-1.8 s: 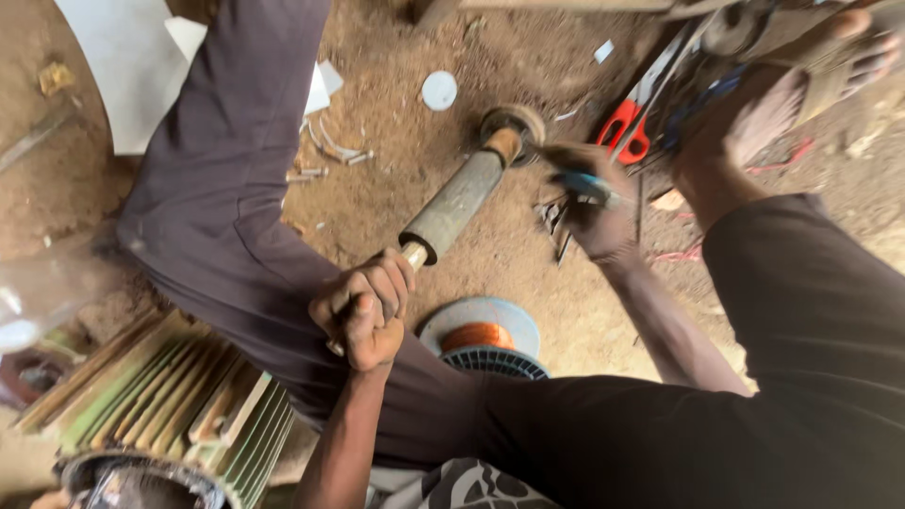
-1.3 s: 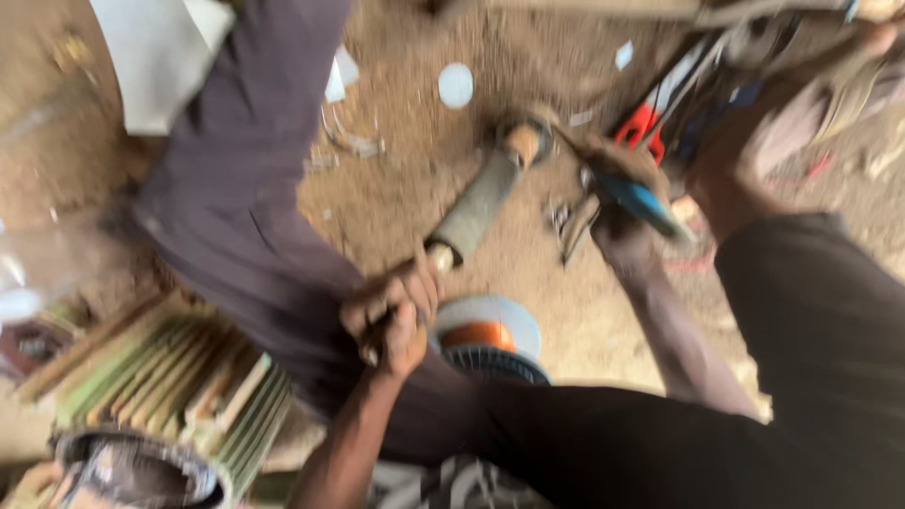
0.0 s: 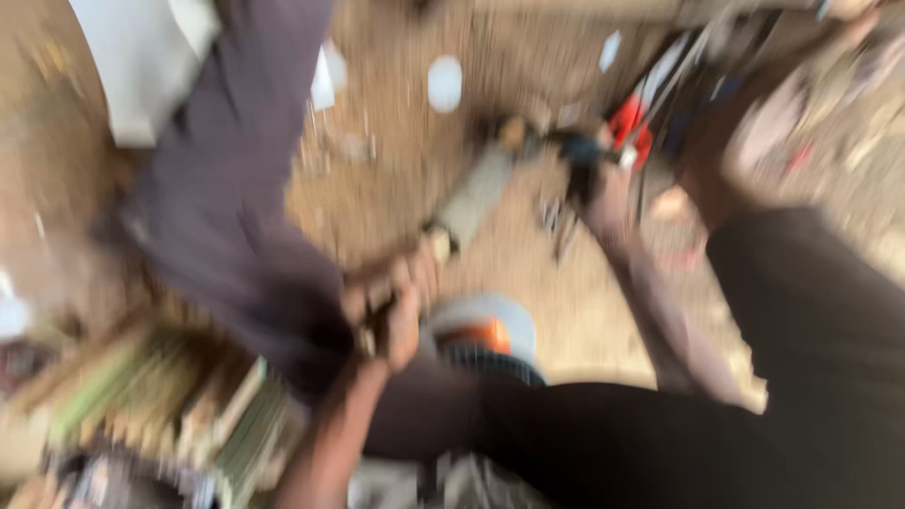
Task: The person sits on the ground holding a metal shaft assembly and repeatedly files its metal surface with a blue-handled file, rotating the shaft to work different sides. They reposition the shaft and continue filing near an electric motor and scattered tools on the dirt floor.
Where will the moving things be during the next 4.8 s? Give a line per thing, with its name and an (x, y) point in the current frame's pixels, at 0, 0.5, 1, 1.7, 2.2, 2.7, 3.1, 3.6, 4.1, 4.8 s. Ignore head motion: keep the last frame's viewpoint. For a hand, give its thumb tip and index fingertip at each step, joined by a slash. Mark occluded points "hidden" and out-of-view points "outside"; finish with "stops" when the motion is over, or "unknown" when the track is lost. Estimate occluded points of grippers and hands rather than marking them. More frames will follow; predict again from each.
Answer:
metal rotor shaft with round end flange: (461, 212) (459, 213) (461, 208) (460, 206) (456, 201) (456, 206) (435, 199) (445, 206) (445, 199) (448, 218)
blue-handled metal file: (577, 146) (617, 148) (571, 115) (606, 130) (683, 150) (582, 169) (566, 159) (624, 171) (576, 150) (681, 131)
left hand: (419, 271)/(413, 300) (413, 275)/(403, 295) (421, 279)/(406, 297) (423, 263)/(412, 282) (370, 260)/(381, 283) (391, 241)/(387, 273) (325, 246)/(346, 278) (345, 262)/(364, 289) (338, 273)/(365, 295) (474, 286)/(472, 259)
right hand: (577, 161)/(566, 142) (601, 146)/(586, 122) (570, 133)/(555, 118) (580, 133)/(568, 117) (647, 157)/(660, 138) (561, 168)/(568, 149) (545, 151)/(557, 133) (608, 153)/(589, 133) (571, 154)/(551, 129) (668, 133)/(665, 116)

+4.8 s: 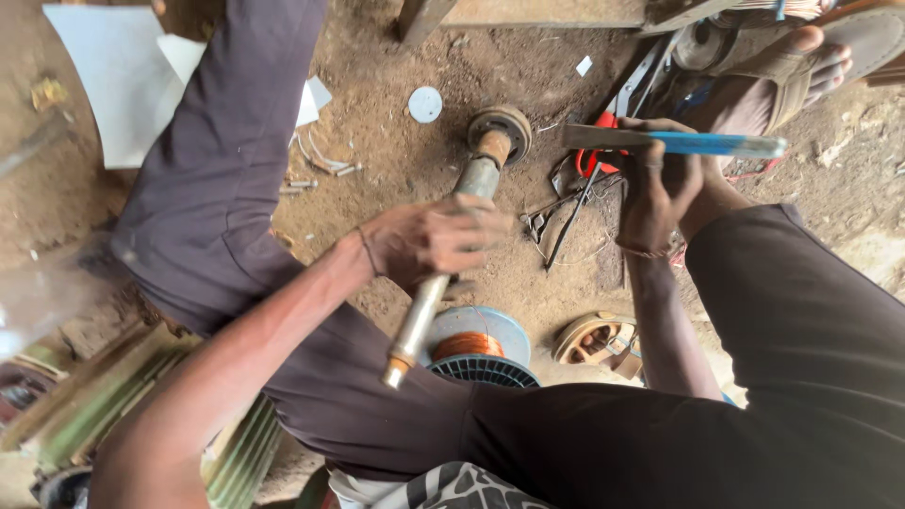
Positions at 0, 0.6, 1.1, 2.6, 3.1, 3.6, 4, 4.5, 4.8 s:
metal rotor shaft with round end flange: (452, 233) (434, 204) (445, 209) (422, 240) (430, 190) (461, 219) (463, 211) stops
blue-handled metal file: (672, 141) (603, 182) (548, 113) (645, 149) (606, 224) (568, 199) (563, 183) (615, 171) (608, 149)
left hand: (481, 299)/(478, 273) (430, 209)/(443, 209) (443, 235)/(452, 225) (361, 199)/(385, 208) (458, 209)/(417, 176) (484, 228)/(438, 199) (483, 232)/(441, 200) (492, 222)/(452, 192) (492, 223)/(454, 189)
right hand: (659, 144)/(655, 128) (566, 183)/(571, 158) (549, 125)/(540, 107) (606, 150)/(631, 129) (580, 217)/(594, 201) (548, 200)/(555, 177) (565, 192)/(555, 171) (574, 159)/(575, 135) (603, 144)/(576, 134)

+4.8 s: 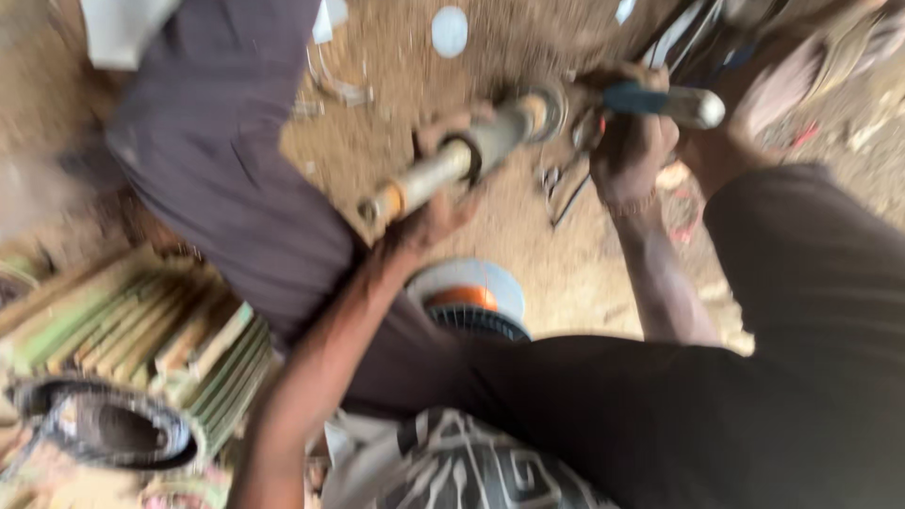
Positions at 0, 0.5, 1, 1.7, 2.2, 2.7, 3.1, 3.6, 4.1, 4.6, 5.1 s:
metal rotor shaft with round end flange: (478, 147) (490, 142) (490, 139) (478, 126) (480, 119) (472, 150) (485, 137) (493, 118) (495, 110) (502, 102) (504, 104)
blue-handled metal file: (638, 99) (569, 76) (665, 87) (658, 170) (700, 165) (689, 180) (676, 144) (618, 80) (656, 136) (598, 106) (693, 120)
left hand: (505, 167)/(469, 121) (506, 179)/(482, 121) (515, 162)/(488, 101) (501, 143)/(469, 87) (496, 163)/(480, 99) (498, 159)/(479, 123) (520, 141)/(493, 110) (528, 122)/(493, 96) (540, 97)/(501, 77) (551, 81)/(511, 59) (551, 93)/(516, 69)
right hand: (633, 93)/(605, 80) (580, 104)/(571, 72) (632, 97)/(631, 70) (618, 151)/(632, 135) (676, 162)/(680, 139) (625, 129)/(644, 103) (626, 114)/(624, 94) (605, 91)/(609, 69) (609, 103)/(619, 81) (591, 112)/(586, 86) (662, 105)/(692, 89)

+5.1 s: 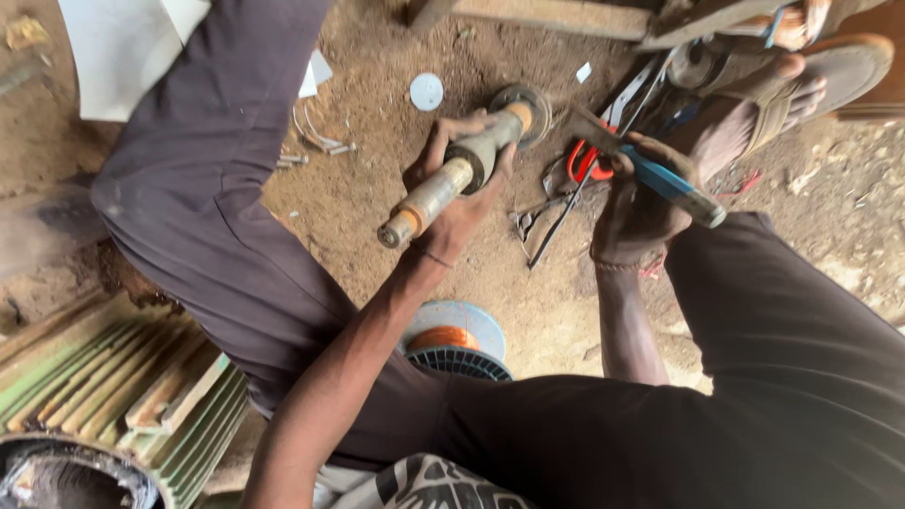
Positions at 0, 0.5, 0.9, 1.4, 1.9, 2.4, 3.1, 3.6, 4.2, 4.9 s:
metal rotor shaft with round end flange: (474, 156) (472, 158) (475, 152) (464, 157) (452, 171) (429, 165) (431, 206) (434, 224) (436, 222) (422, 213)
blue-handled metal file: (645, 167) (582, 134) (593, 140) (601, 164) (587, 148) (547, 152) (545, 163) (563, 219) (576, 217) (525, 208)
left hand: (516, 146)/(483, 125) (513, 146)/(480, 129) (509, 145)/(476, 130) (510, 149)/(476, 132) (486, 166)/(456, 145) (453, 171)/(423, 150) (444, 225)/(428, 199) (447, 243)/(431, 218) (450, 243)/(434, 220) (428, 230)/(410, 208)
right hand: (616, 154)/(642, 140) (570, 131)/(578, 116) (570, 139)/(579, 129) (574, 145)/(582, 136) (579, 137)/(584, 128) (532, 148)/(540, 134) (532, 174)/(532, 156) (533, 193)/(538, 169) (537, 181)/(537, 165) (521, 191)/(517, 169)

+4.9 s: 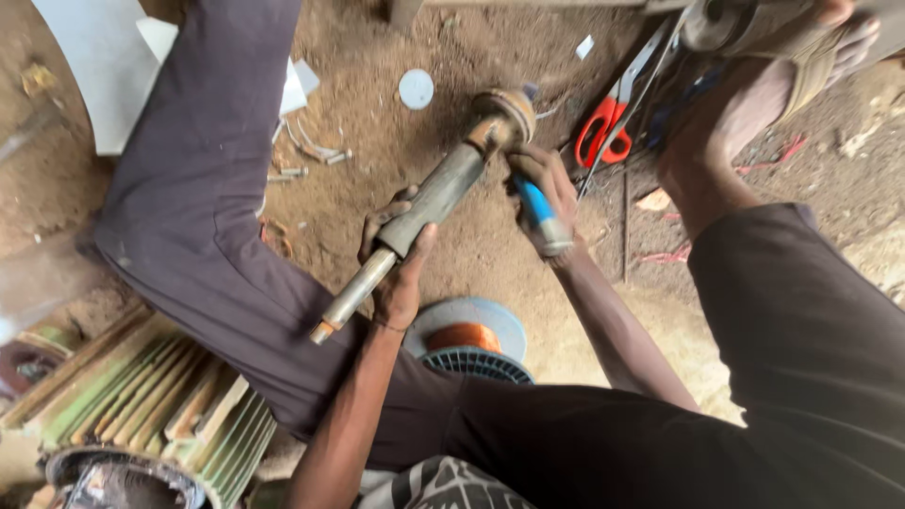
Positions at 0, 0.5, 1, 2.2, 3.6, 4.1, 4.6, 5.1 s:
metal rotor shaft with round end flange: (424, 212) (425, 210) (424, 207) (417, 202) (422, 206) (427, 205) (429, 208) (445, 214)
blue-handled metal file: (532, 198) (557, 177) (554, 210) (505, 209) (517, 222) (555, 174) (545, 196) (608, 193)
left hand: (431, 230)/(412, 209) (432, 228)/(413, 206) (430, 229)/(407, 208) (406, 225)/(392, 206) (417, 225)/(399, 208) (431, 223)/(411, 202) (436, 223)/(414, 201) (464, 245)/(431, 199)
right hand: (526, 181)/(521, 156) (535, 177)/(528, 154) (545, 212)/(549, 179) (485, 222)/(486, 197) (510, 206)/(503, 185) (542, 176)/(533, 162) (537, 182)/(532, 170) (612, 234)/(600, 173)

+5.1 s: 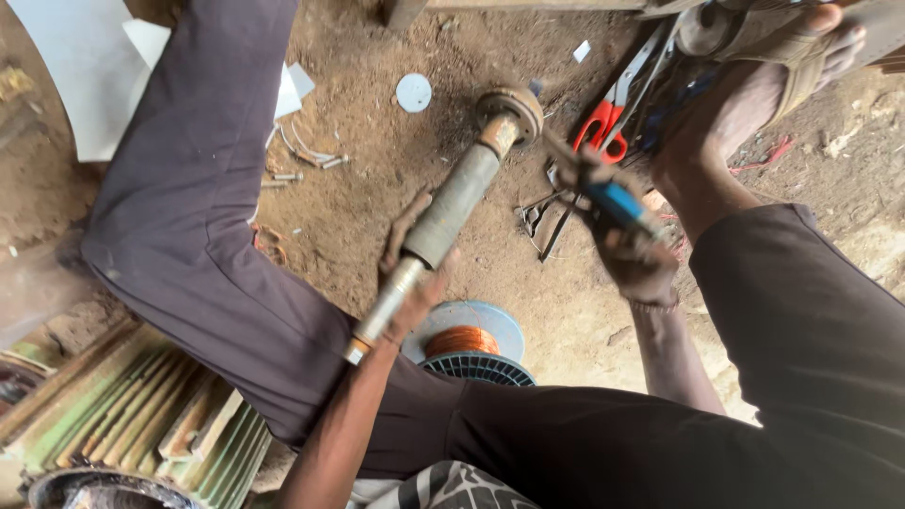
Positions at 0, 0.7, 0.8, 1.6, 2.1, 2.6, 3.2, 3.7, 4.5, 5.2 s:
metal rotor shaft with round end flange: (444, 218) (482, 229) (476, 224) (470, 208) (470, 211) (479, 222) stops
blue-handled metal file: (608, 195) (576, 260) (581, 251) (610, 227) (484, 284) (483, 251) (480, 261) (482, 258) (486, 274) (606, 249)
left hand: (463, 250)/(431, 203) (431, 263)/(477, 269) (428, 253)/(473, 270) (485, 211)/(472, 161) (477, 197)/(478, 175) (488, 207)/(485, 182) (494, 205)/(485, 192) (490, 204)/(487, 186) (495, 196)/(490, 195) (510, 229)/(492, 186)
right hand: (613, 236)/(600, 176) (716, 67)/(731, 46) (730, 51)/(742, 31) (592, 231)/(601, 217) (491, 278)/(480, 272) (484, 268)/(476, 260) (487, 269)/(469, 266) (482, 264)/(479, 261) (492, 266)/(486, 249) (575, 246)/(591, 241)

